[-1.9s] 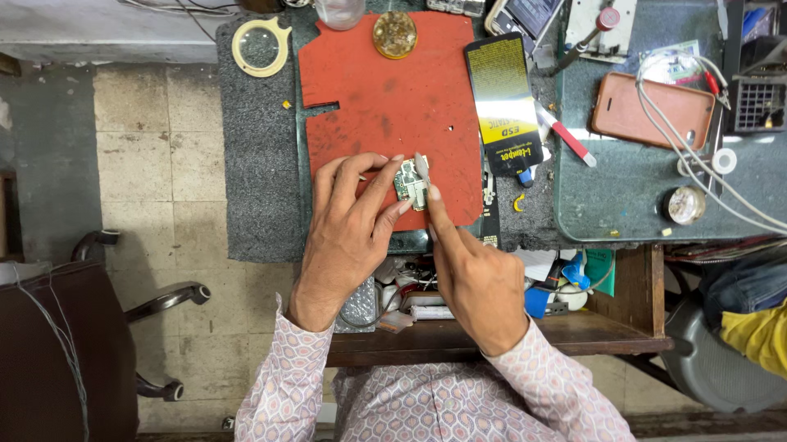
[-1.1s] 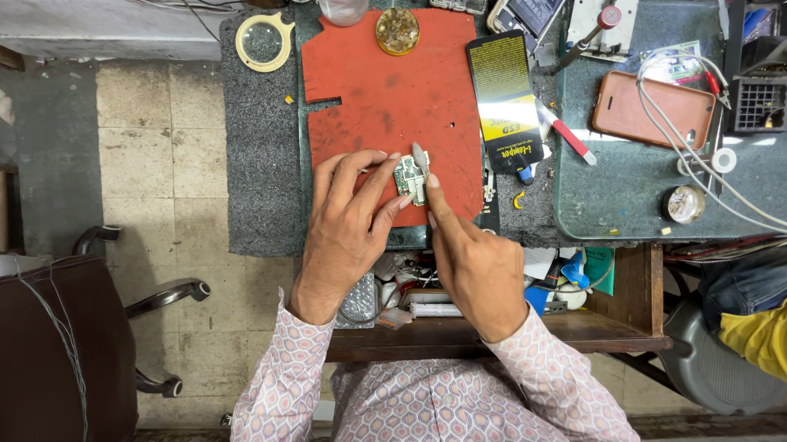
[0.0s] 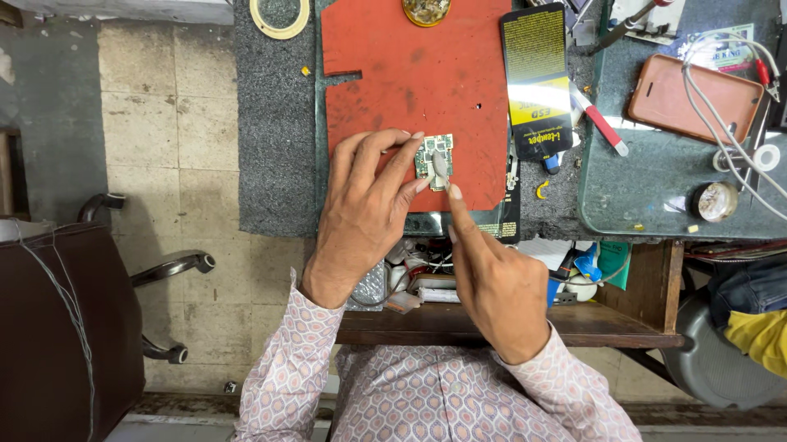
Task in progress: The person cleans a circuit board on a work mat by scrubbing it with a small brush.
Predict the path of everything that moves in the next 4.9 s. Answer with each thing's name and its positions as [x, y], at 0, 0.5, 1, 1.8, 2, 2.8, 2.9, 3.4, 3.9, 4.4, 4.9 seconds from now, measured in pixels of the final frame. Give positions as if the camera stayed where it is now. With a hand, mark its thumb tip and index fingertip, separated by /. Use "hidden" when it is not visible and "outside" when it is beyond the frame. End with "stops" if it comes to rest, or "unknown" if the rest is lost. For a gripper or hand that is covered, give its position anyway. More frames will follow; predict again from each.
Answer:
small toothbrush-style brush: [443, 171] [443, 173] [434, 165] [425, 160] [426, 165] [429, 174] [427, 183] [423, 174] [421, 173] [436, 184] [437, 195]
left hand: [422, 184]/[420, 135] [424, 184]/[422, 137] [416, 192]/[422, 127] [417, 193]/[424, 130] [418, 195]/[423, 128] [409, 198]/[427, 127] [409, 199]/[427, 131] [409, 197]/[426, 129] [404, 196]/[425, 131] [407, 191]/[429, 134] [412, 189]/[430, 139]
right hand: [459, 239]/[456, 187] [454, 246]/[454, 190] [449, 237]/[446, 183] [443, 228]/[436, 176] [441, 234]/[437, 181] [443, 243]/[438, 190] [445, 250]/[440, 198] [440, 245]/[437, 192] [439, 241]/[435, 189] [448, 254]/[448, 202] [458, 264]/[454, 212]

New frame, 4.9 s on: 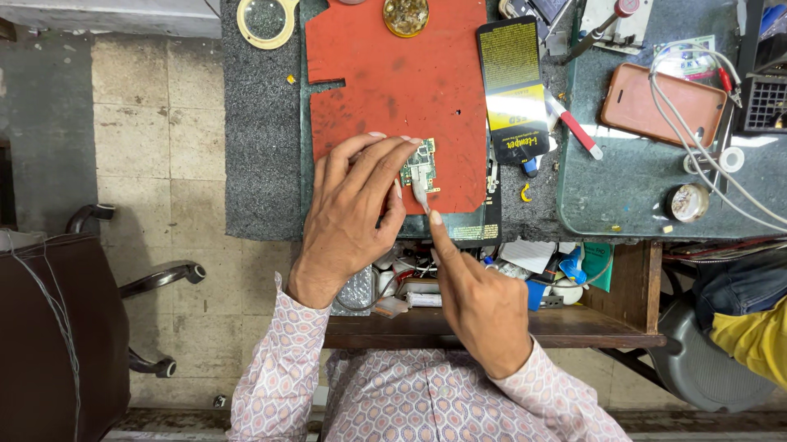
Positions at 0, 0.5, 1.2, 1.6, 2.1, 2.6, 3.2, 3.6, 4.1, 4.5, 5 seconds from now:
small toothbrush-style brush: [422, 196] [429, 177] [426, 191] [420, 188] [421, 179] [419, 165] [428, 180] [427, 163] [431, 167] [434, 167] [434, 160]
right hand: [444, 263]/[437, 212] [446, 250]/[442, 196] [443, 261]/[438, 205] [440, 258]/[433, 202] [437, 250]/[432, 196] [434, 232]/[431, 180] [442, 254]/[441, 196] [442, 236]/[439, 179] [445, 238]/[443, 182] [447, 236]/[445, 179] [447, 232]/[444, 176]

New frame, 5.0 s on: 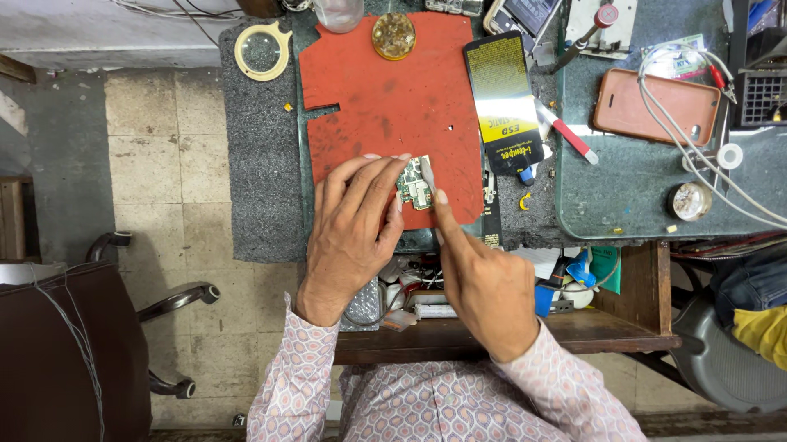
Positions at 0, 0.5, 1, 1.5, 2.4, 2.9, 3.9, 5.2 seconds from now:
small toothbrush-style brush: [429, 177] [427, 169] [427, 163] [423, 156] [414, 158] [416, 164] [414, 178] [446, 202]
left hand: [396, 203]/[403, 156] [396, 202]/[402, 155] [397, 202]/[401, 155] [403, 203]/[403, 155] [404, 207]/[402, 152] [406, 208]/[402, 152] [409, 206]/[399, 150] [416, 209]/[406, 160]
right hand: [446, 246]/[440, 192] [443, 237]/[439, 183] [441, 231]/[438, 180] [436, 226]/[433, 172] [432, 228]/[426, 173] [434, 234]/[429, 178] [435, 245]/[427, 194] [463, 261]/[460, 214]

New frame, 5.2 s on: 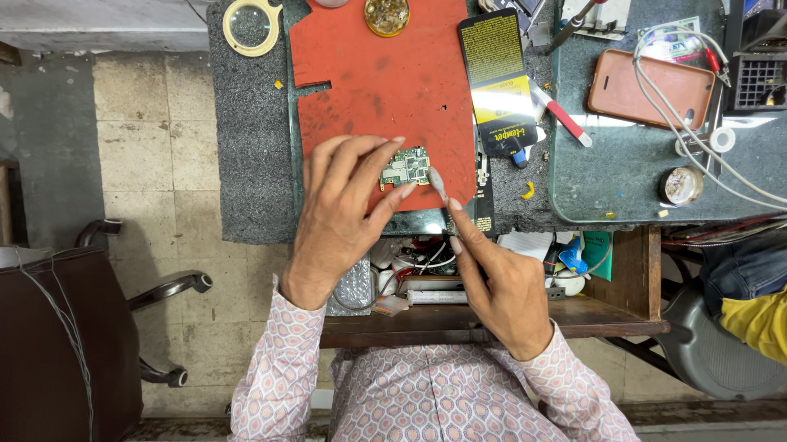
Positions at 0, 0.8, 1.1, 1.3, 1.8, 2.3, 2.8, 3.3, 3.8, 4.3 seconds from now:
small green circuit board: [407, 167] [408, 171] [406, 169] [408, 170] [407, 168] [404, 167] [399, 172] [415, 191] [407, 182] [392, 159]
small toothbrush-style brush: [439, 185] [438, 192] [430, 155] [435, 169] [431, 180] [431, 178] [426, 176] [457, 161] [457, 146] [444, 138]
left hand: [409, 192]/[399, 141] [403, 193]/[399, 153] [403, 191]/[397, 151] [402, 191]/[396, 151] [404, 192]/[395, 149] [402, 190]/[396, 149] [398, 191]/[392, 152] [410, 207]/[404, 173] [403, 204]/[399, 171] [391, 184]/[384, 142]
right hand: [456, 246]/[453, 197] [456, 258]/[450, 206] [445, 222]/[439, 170] [450, 235]/[446, 184] [449, 248]/[443, 196] [449, 245]/[442, 193] [442, 241]/[436, 190] [457, 192]/[459, 161] [469, 177]/[461, 158] [453, 155]/[442, 132]

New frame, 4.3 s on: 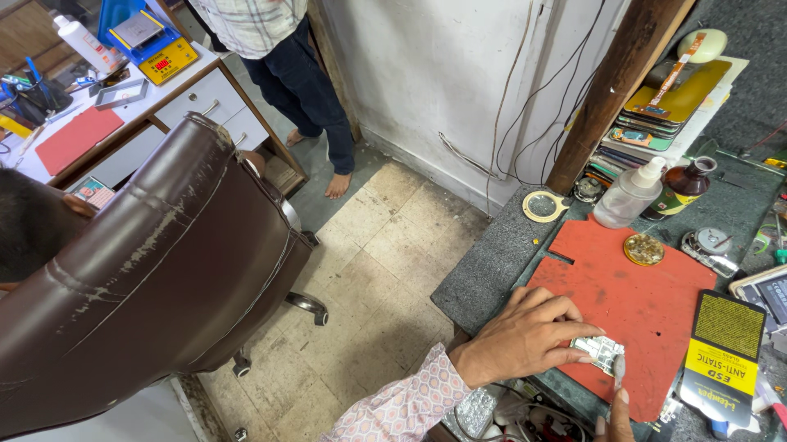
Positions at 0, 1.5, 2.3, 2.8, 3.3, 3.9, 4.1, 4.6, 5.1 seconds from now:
small green circuit board: [598, 352] [596, 344] [563, 312] [595, 333] [617, 353] stops
small toothbrush-style brush: [619, 371] [620, 347] [581, 319] [612, 336] [628, 353] [613, 367] [618, 349] [609, 367] [607, 369]
left hand: [585, 368]/[597, 337] [582, 356]/[592, 327] [553, 327]/[560, 296] [587, 349]/[596, 318] [606, 368]/[619, 336] [596, 363]/[615, 332] [593, 355]/[617, 328] stops
right hand: [625, 390]/[615, 365] [611, 395]/[625, 367] [570, 385]/[590, 336] [597, 402]/[619, 356] [610, 415]/[635, 370] [598, 433]/[622, 384] [598, 413]/[626, 367] [589, 428]/[615, 381] [591, 435]/[616, 386]

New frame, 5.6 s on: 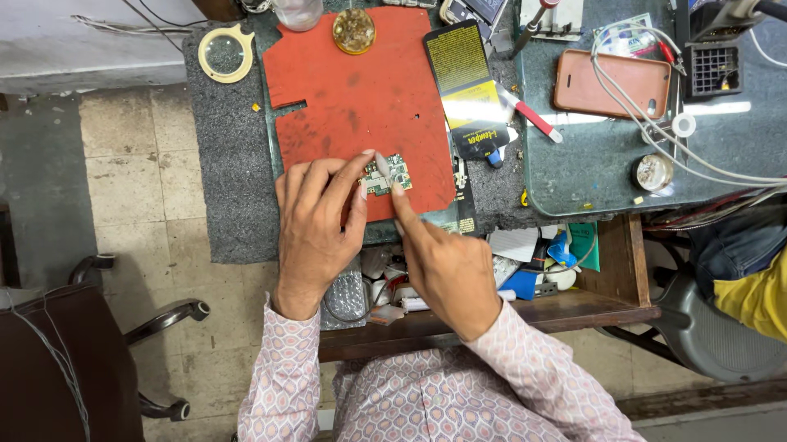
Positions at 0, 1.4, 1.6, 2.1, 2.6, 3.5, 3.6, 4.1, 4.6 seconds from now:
small green circuit board: [385, 176] [395, 195] [382, 182] [391, 171] stops
small toothbrush-style brush: [385, 171] [475, 201] [472, 201] [414, 196] [402, 181] [406, 192] [403, 185] [398, 174] [406, 193]
left hand: [365, 190]/[369, 153] [364, 220]/[415, 159] [364, 219]/[391, 147] [396, 206]/[376, 142] [387, 201]/[375, 152] [380, 197]/[375, 151] [380, 197]/[375, 153] [381, 195]/[374, 151] [377, 191]/[371, 151]
right hand: [408, 242]/[401, 191] [479, 256]/[487, 211] [482, 256]/[491, 212] [435, 250]/[431, 208] [425, 236]/[410, 193] [430, 248]/[415, 202] [428, 241]/[413, 196] [422, 231]/[408, 188] [433, 247]/[417, 204]

